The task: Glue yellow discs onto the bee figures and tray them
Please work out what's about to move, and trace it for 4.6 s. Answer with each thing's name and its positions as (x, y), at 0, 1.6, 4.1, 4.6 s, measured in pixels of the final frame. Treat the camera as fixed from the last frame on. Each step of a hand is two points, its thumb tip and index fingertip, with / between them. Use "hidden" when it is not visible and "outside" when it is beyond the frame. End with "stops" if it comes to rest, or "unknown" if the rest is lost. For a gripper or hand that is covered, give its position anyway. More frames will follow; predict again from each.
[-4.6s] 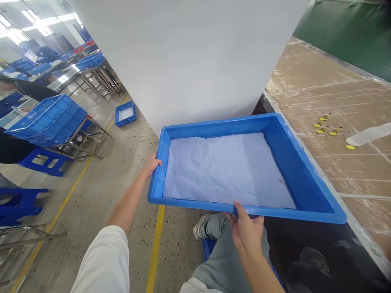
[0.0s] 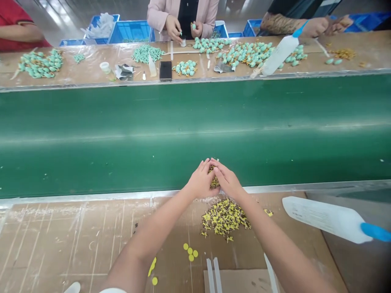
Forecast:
left hand: (219, 188)/(219, 168) (238, 212)/(243, 190) (148, 271)/(141, 264) (147, 272)/(137, 269)
right hand: (215, 169)/(209, 163) (237, 200)/(233, 182) (237, 260)/(233, 255) outside/(259, 260)

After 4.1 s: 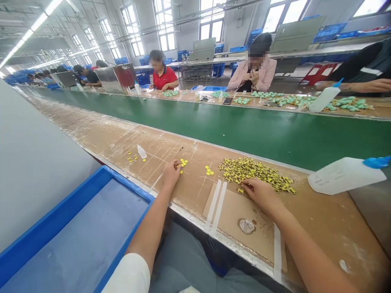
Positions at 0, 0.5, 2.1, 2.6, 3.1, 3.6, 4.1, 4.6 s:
yellow disc: hidden hidden hidden (217, 225) (221, 197) stops
yellow-black bee figure: hidden (262, 183) (285, 229) (268, 224) (255, 222) stops
right hand: (243, 185)/(241, 186) (264, 184)/(262, 180) (288, 232)/(283, 225) (272, 227)/(273, 222) (259, 226)/(258, 221) (257, 225)/(257, 222) (254, 225)/(255, 222) (257, 225)/(260, 223)

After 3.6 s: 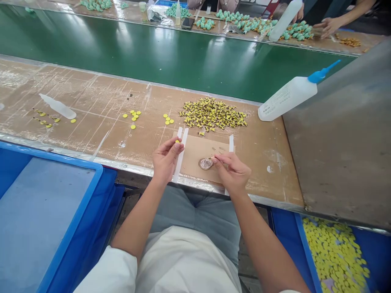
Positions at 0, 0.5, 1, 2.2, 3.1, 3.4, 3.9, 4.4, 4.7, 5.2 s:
yellow disc: (178, 142) (177, 142) (177, 142) (177, 142) (215, 187) (217, 188) (218, 189) (217, 190) (218, 191) (216, 192)
yellow-black bee figure: (211, 159) (210, 160) (211, 159) (209, 163) (229, 188) (227, 189) (227, 189) (225, 191) stops
left hand: (180, 144)/(177, 138) (180, 145)/(177, 138) (180, 144)/(177, 138) (179, 144)/(177, 138) (217, 194)/(214, 180) (221, 195)/(214, 181) (220, 196)/(215, 182) (219, 195)/(215, 182) (219, 197)/(214, 184) (216, 199)/(214, 187)
right hand: (215, 160)/(215, 157) (212, 161)/(212, 158) (215, 160)/(217, 158) (212, 163)/(212, 161) (237, 190)/(245, 187) (233, 191)/(239, 188) (230, 191)/(239, 189) (229, 193)/(234, 192) stops

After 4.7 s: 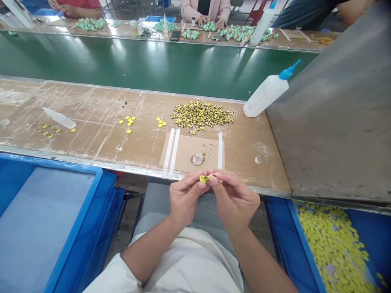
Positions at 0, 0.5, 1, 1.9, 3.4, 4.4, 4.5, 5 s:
yellow disc: (203, 179) (202, 181) (206, 182) (208, 198) (207, 211) (209, 213) (209, 214) (208, 217)
yellow-black bee figure: (208, 177) (206, 178) (209, 180) (211, 193) (208, 202) (210, 203) (210, 203) (211, 207)
left hand: (204, 184)/(200, 173) (203, 187)/(200, 176) (206, 188)/(204, 176) (214, 204)/(208, 192) (207, 217)/(187, 173) (204, 215)/(176, 173) (203, 215)/(175, 172) (206, 221)/(185, 171)
right hand: (212, 180)/(215, 177) (211, 179)/(213, 177) (214, 181)/(216, 177) (216, 193)/(217, 192) (209, 204)/(210, 195) (217, 214)/(217, 217) (217, 213)/(216, 216) (216, 218)/(217, 216)

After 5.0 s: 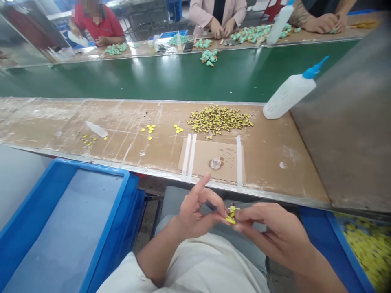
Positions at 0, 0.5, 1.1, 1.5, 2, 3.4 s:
yellow disc: (230, 221) (217, 228) (199, 190) (183, 188) (148, 174) hidden
yellow-black bee figure: (233, 211) (213, 221) (194, 187) (167, 188) (120, 172) (126, 133)
left hand: (228, 225)/(206, 175) (221, 227)/(207, 175) (198, 196)/(176, 173) (185, 191)/(164, 172) (152, 178)/(135, 167) (134, 171)/(133, 168)
right hand: (238, 223)/(240, 221) (221, 218)/(223, 214) (204, 188)/(209, 187) (190, 189)/(195, 186) (150, 176)/(160, 172) (138, 135)/(139, 133)

